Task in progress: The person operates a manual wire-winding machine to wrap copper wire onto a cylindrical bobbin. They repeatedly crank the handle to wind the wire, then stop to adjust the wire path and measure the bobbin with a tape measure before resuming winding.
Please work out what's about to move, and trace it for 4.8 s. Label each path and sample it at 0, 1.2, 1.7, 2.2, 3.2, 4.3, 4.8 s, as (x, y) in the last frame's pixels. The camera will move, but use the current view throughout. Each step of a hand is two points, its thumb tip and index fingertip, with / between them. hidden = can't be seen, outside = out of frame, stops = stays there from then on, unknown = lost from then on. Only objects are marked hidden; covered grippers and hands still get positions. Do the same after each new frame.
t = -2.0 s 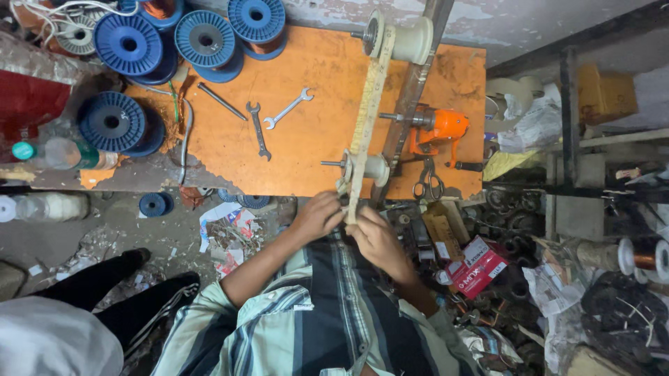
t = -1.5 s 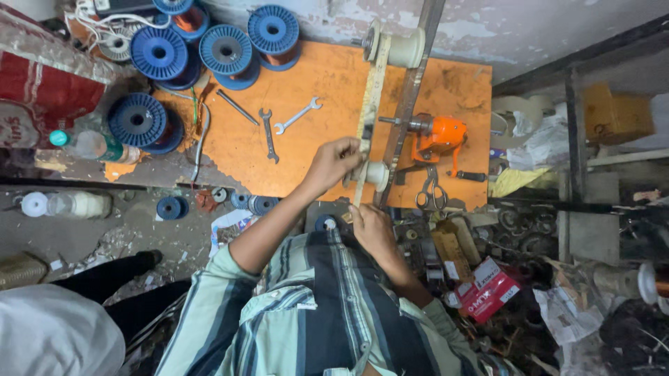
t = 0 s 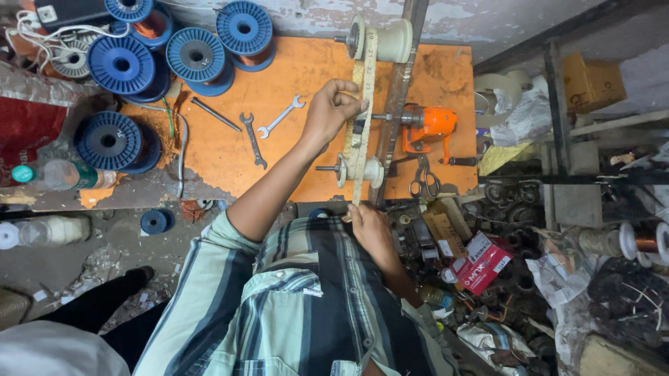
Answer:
yellow tape measure: (364, 110) (342, 78) (212, 80) (111, 82) (164, 89) stops
left hand: (363, 103)/(358, 93) outside unknown
right hand: (350, 205)/(354, 213) (362, 206)/(361, 201) (373, 196)/(377, 179) (396, 187)/(398, 182) (362, 201)/(359, 200) (354, 203)/(353, 199) (349, 204)/(347, 198)

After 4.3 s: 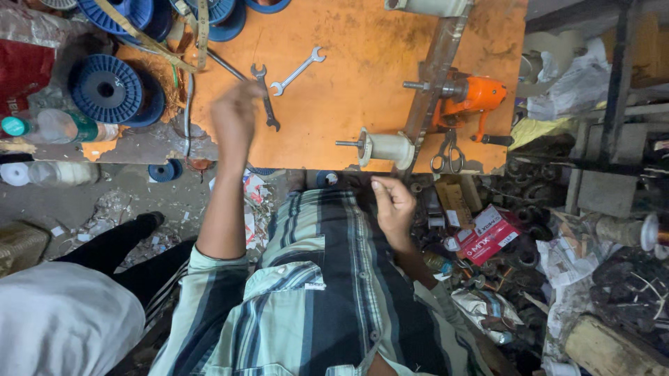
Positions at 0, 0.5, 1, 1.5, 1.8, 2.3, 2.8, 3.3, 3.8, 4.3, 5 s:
winder arm with two white bobbins: (431, 84) (431, 84) (431, 84) (431, 84) (431, 84) (431, 84) (417, 78) (416, 63) (419, 68) (414, 68) (420, 27)
orange crank handle with black grip: (491, 139) (491, 139) (491, 139) (491, 139) (491, 139) (491, 139) (491, 139) (497, 147) (518, 154) (553, 106) (515, 61)
left hand: (252, 98)/(259, 89) (333, 135)/(338, 130) (339, 139)/(346, 142) (339, 138)/(340, 138) (329, 140)/(330, 144) (329, 133)/(331, 131) (334, 125)/(350, 118) (342, 198)/(346, 192) (353, 195)/(357, 187) (353, 164)/(357, 157) (356, 173)/(358, 164)
right hand: (376, 183)/(375, 178) (370, 184)/(368, 176) (369, 178)/(368, 170) (365, 180)/(363, 172) (359, 181)/(357, 173) (354, 183)/(348, 174) (354, 181)/(347, 169) (478, 142)/(493, 130) (511, 141)/(510, 119) (540, 68)/(562, 70) (493, 52)/(502, 55)

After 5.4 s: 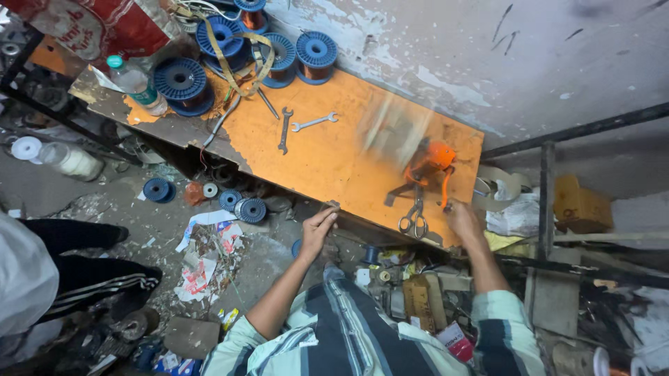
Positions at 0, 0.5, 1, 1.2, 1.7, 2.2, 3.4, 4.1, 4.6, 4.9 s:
winder arm with two white bobbins: (397, 131) (400, 138) (399, 139) (402, 138) (402, 137) (392, 134) (406, 134) stops
orange crank handle with black grip: (448, 205) (485, 144) (445, 201) (461, 206) (475, 143) (450, 207) (482, 190) (440, 195) (490, 161) (467, 152)
thin copper wire: (369, 124) (369, 128) (374, 137) (372, 131) (372, 129) (363, 131) (380, 128) stops
right hand: (447, 209)/(448, 204) (482, 144)/(484, 140) (440, 201)/(445, 198) (459, 211)/(462, 200) (466, 158)/(471, 151) (450, 214)/(450, 206) (482, 197)/(481, 187) (441, 199)/(443, 195) (488, 168)/(492, 161) (460, 154)/(464, 154)

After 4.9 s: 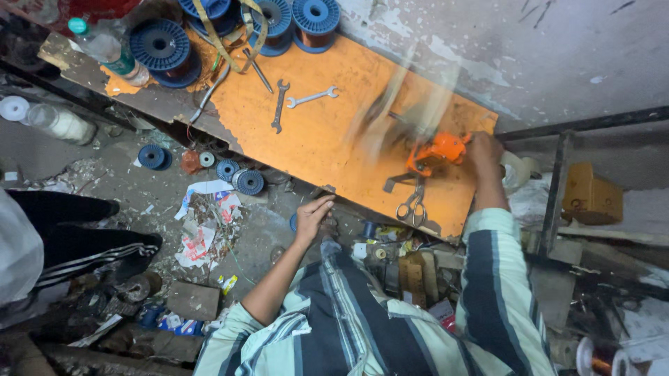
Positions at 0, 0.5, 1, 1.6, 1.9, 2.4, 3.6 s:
orange crank handle with black grip: (470, 138) (462, 200) (486, 133) (457, 203) (497, 164) (471, 146) (444, 194)
left hand: (330, 205)/(332, 198) (332, 204)/(334, 197) (331, 206)/(333, 198) (333, 206)/(336, 199) (331, 204)/(335, 197) (331, 201)/(336, 196) (315, 212)/(319, 205)
right hand: (463, 138)/(467, 138) (461, 202)/(460, 190) (475, 140)/(482, 130) (451, 206)/(455, 197) (497, 166)/(501, 152) (460, 147)/(479, 126) (336, 191)/(333, 178)

